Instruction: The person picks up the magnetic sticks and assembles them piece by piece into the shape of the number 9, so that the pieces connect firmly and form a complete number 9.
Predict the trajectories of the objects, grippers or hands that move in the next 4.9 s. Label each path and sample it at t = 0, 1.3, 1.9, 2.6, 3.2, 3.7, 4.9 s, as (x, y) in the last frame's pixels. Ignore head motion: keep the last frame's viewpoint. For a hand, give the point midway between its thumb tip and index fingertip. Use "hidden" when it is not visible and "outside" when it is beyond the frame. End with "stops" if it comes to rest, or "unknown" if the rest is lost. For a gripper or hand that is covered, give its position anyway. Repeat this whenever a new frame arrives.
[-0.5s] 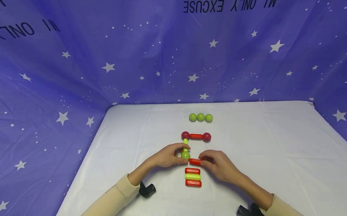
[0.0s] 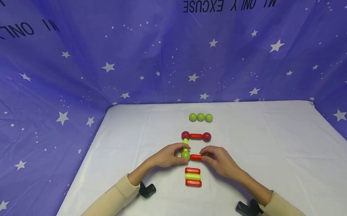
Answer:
green magnetic ball: (209, 118) (209, 118) (209, 118) (209, 118) (209, 118) (209, 118) (215, 134)
right hand: (200, 159) (201, 158) (203, 152) (212, 119) (209, 117) (210, 118) (216, 135)

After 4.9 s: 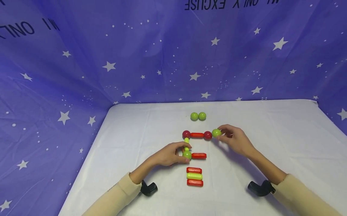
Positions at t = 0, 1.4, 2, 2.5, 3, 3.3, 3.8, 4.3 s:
green magnetic ball: (216, 133) (211, 156) stops
red magnetic stick: (194, 170) (194, 170) (194, 170) (194, 170) (194, 170) (194, 170) (194, 170) (203, 172)
right hand: (217, 135) (210, 158) (210, 158) (211, 158) (207, 162) (200, 168) (196, 171) (204, 173)

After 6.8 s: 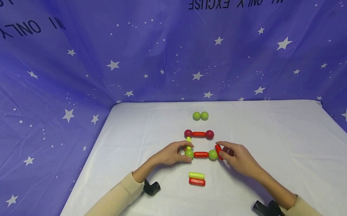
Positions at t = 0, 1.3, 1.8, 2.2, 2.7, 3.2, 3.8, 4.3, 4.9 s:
red magnetic stick: (220, 152) (213, 143) stops
right hand: (218, 150) (212, 141) (211, 141) (211, 142) (211, 142) (210, 142) (211, 145) (212, 152) (200, 172)

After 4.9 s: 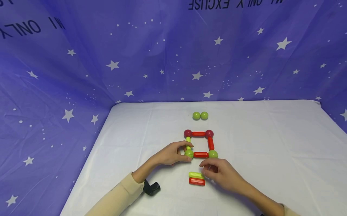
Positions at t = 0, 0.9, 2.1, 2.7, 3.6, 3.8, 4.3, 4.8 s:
yellow-green magnetic stick: (197, 175) (197, 175) (221, 179) (219, 174) (217, 172) (217, 171) (215, 168) (215, 168)
right hand: (200, 172) (200, 176) (220, 181) (216, 174) (213, 170) (213, 169) stops

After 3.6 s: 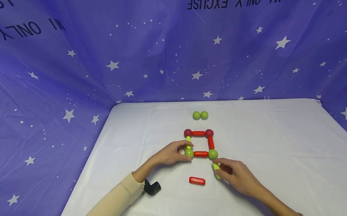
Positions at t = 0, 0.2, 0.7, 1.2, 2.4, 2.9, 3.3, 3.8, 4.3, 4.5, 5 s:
right hand: (213, 170) (213, 168) (213, 166) (212, 166) (214, 169) (215, 155) (212, 137) (209, 120) (206, 115) (205, 113) (203, 114)

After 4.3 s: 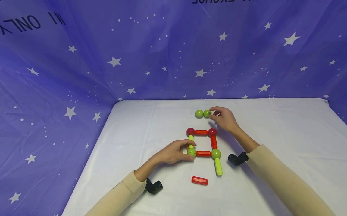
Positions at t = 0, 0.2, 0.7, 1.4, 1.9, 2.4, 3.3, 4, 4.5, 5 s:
green magnetic ball: (207, 114) (207, 114) (207, 114) (207, 114) (207, 114) (209, 116) (209, 123) (212, 132) (214, 143) (219, 154)
right hand: (209, 114) (208, 112) (206, 113) (206, 113) (207, 113) (209, 114) (208, 124) (210, 133) (212, 145) (217, 156)

